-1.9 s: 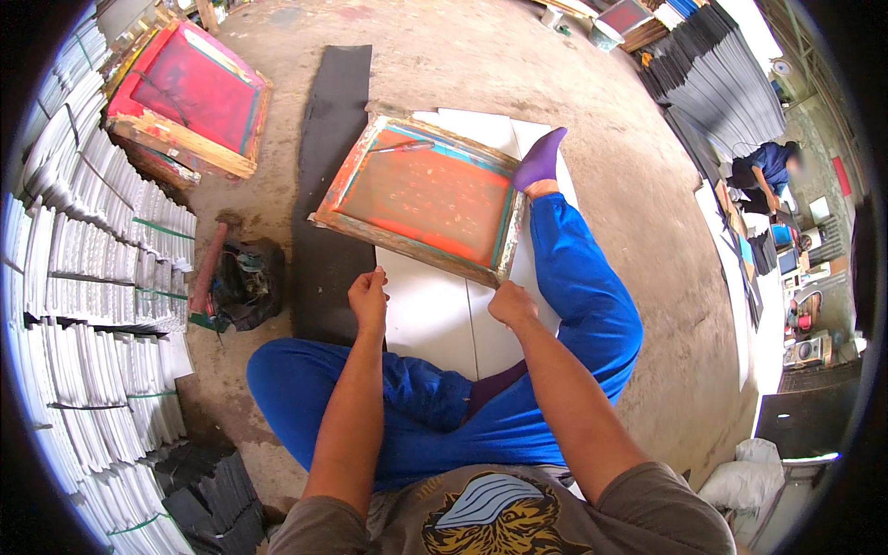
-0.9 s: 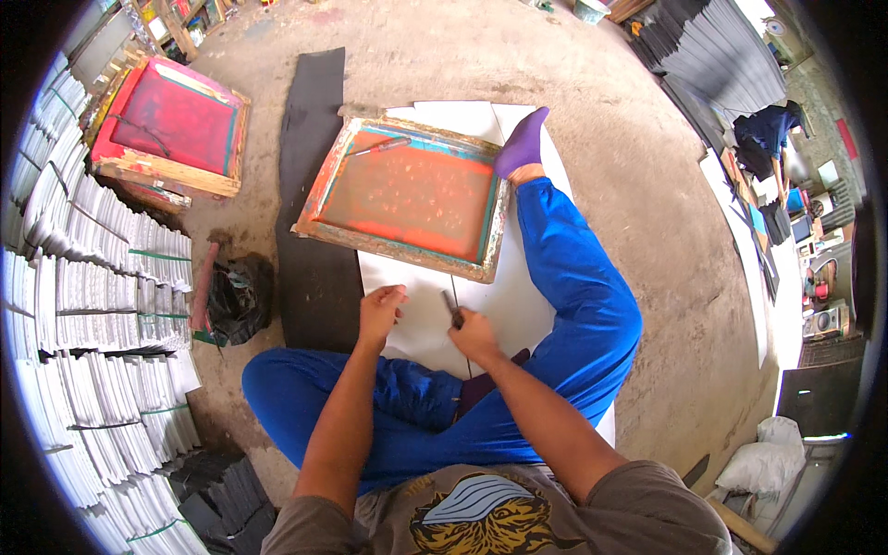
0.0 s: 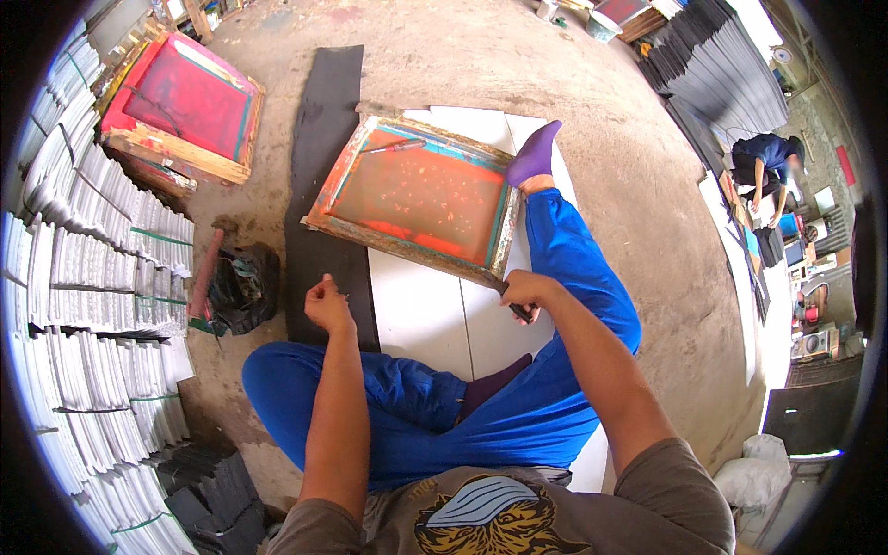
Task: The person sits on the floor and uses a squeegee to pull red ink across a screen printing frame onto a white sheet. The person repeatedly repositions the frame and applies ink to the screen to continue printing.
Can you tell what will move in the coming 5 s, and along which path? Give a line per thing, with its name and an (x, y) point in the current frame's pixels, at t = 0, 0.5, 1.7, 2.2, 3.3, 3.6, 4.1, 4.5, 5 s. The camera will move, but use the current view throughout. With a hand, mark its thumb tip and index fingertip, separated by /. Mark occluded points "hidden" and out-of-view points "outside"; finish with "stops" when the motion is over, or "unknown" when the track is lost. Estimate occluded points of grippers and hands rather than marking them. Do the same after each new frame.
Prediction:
dark metal pliers: (516, 308) (518, 299) (487, 295) (481, 303) (474, 299) (472, 295) (471, 289) (473, 295) (478, 299)
left hand: (327, 275)/(332, 282) (341, 274)/(337, 277) (393, 287)/(387, 284) (399, 289)/(396, 288) (335, 279)/(338, 290) (322, 283)/(321, 290) (338, 279)/(338, 286) (346, 277)/(346, 282) (348, 278)/(348, 283)
right hand: (500, 303)/(507, 303) (507, 296)/(514, 296) (491, 308)/(490, 306) (474, 314)/(481, 307) (462, 296)/(468, 309) (462, 293)/(467, 307) (466, 297)/(468, 307) (464, 307)/(465, 305) (472, 308)/(475, 311)

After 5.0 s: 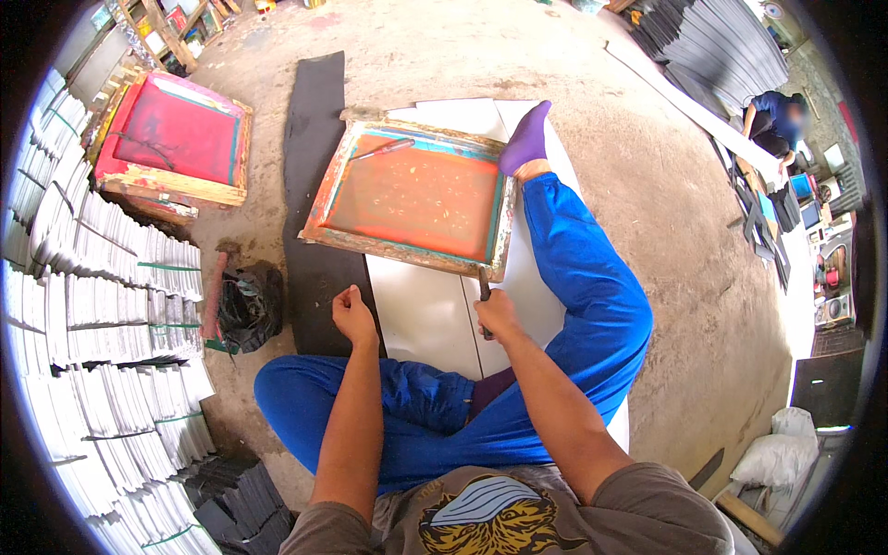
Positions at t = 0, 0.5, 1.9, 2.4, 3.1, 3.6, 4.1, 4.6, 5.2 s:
dark metal pliers: (484, 294) (489, 289) (468, 302) (423, 326) (497, 285) (486, 289) (483, 303) (502, 297) (477, 288)
left hand: (352, 286)/(353, 291) (355, 285)/(357, 290) (404, 291)/(405, 295) (386, 294)/(387, 297) (478, 310)/(471, 269) (470, 315)/(465, 276) (465, 314)/(460, 273) (471, 313)/(461, 277) (459, 308)/(443, 279)
right hand: (478, 304)/(482, 306) (494, 300)/(496, 301) (460, 314)/(467, 309) (418, 335)/(427, 334) (489, 284)/(487, 286) (481, 298)/(488, 297) (472, 297)/(476, 300) (482, 294)/(489, 301) (472, 302)/(477, 302)

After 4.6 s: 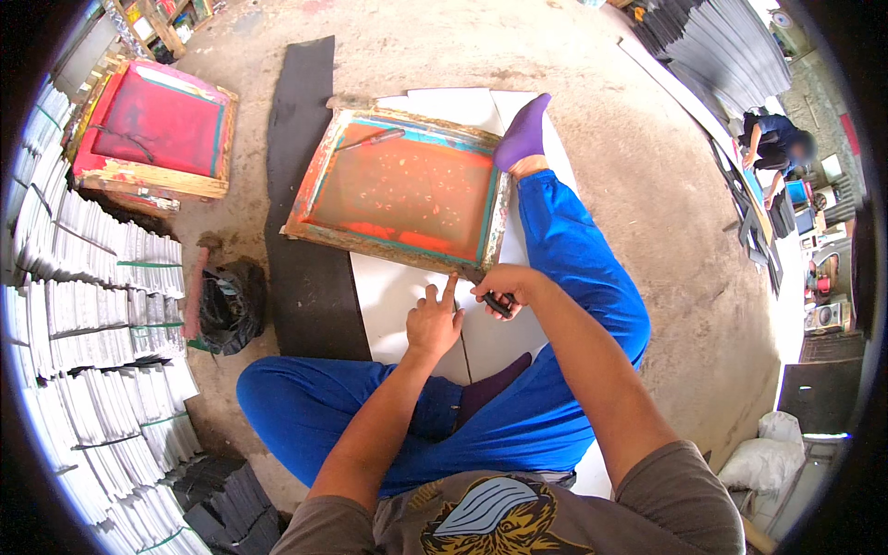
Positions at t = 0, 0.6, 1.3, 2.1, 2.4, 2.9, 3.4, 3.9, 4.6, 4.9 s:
dark metal pliers: (493, 298) (467, 287) (433, 322) (490, 298) (495, 294) (471, 280) (436, 307) (439, 315) (433, 324) (472, 294)
left hand: (460, 314)/(450, 276) (447, 309)/(431, 278) (407, 289)/(413, 295) (320, 284)/(331, 289) (331, 281)/(342, 286) (338, 279)/(348, 283) (402, 285)/(404, 288) (411, 288)/(417, 293) (324, 284)/(338, 288) (324, 285)/(347, 287)
right hand: (472, 295)/(479, 301) (462, 302)/(467, 302) (425, 330)/(438, 335) (482, 290)/(486, 295) (479, 287)/(488, 291) (474, 298)/(474, 298) (439, 321)/(442, 320) (430, 322)/(437, 326) (427, 327)/(437, 334) (459, 295)/(474, 299)

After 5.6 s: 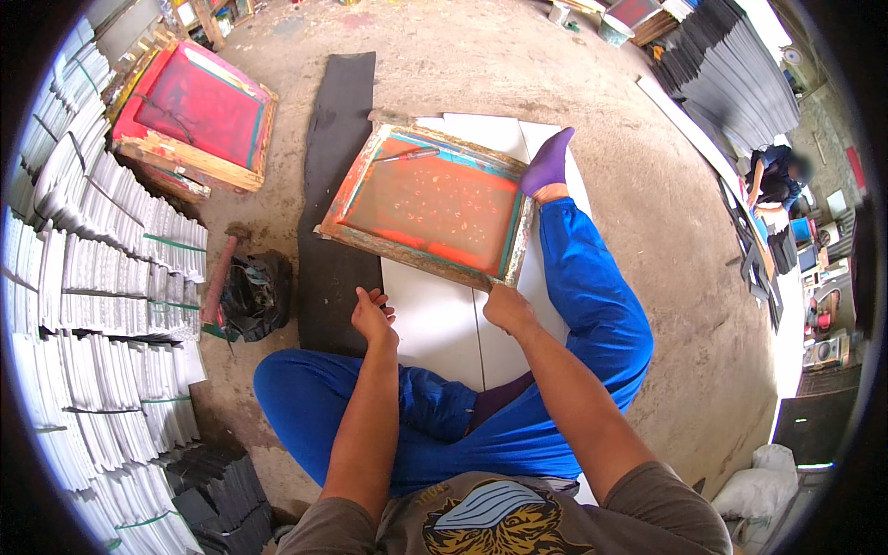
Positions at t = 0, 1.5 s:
dark metal pliers: (493, 289) (473, 307)
left hand: (357, 288)/(378, 291) (341, 291)/(341, 295)
right hand: (497, 300)/(498, 303) (466, 315)/(489, 279)

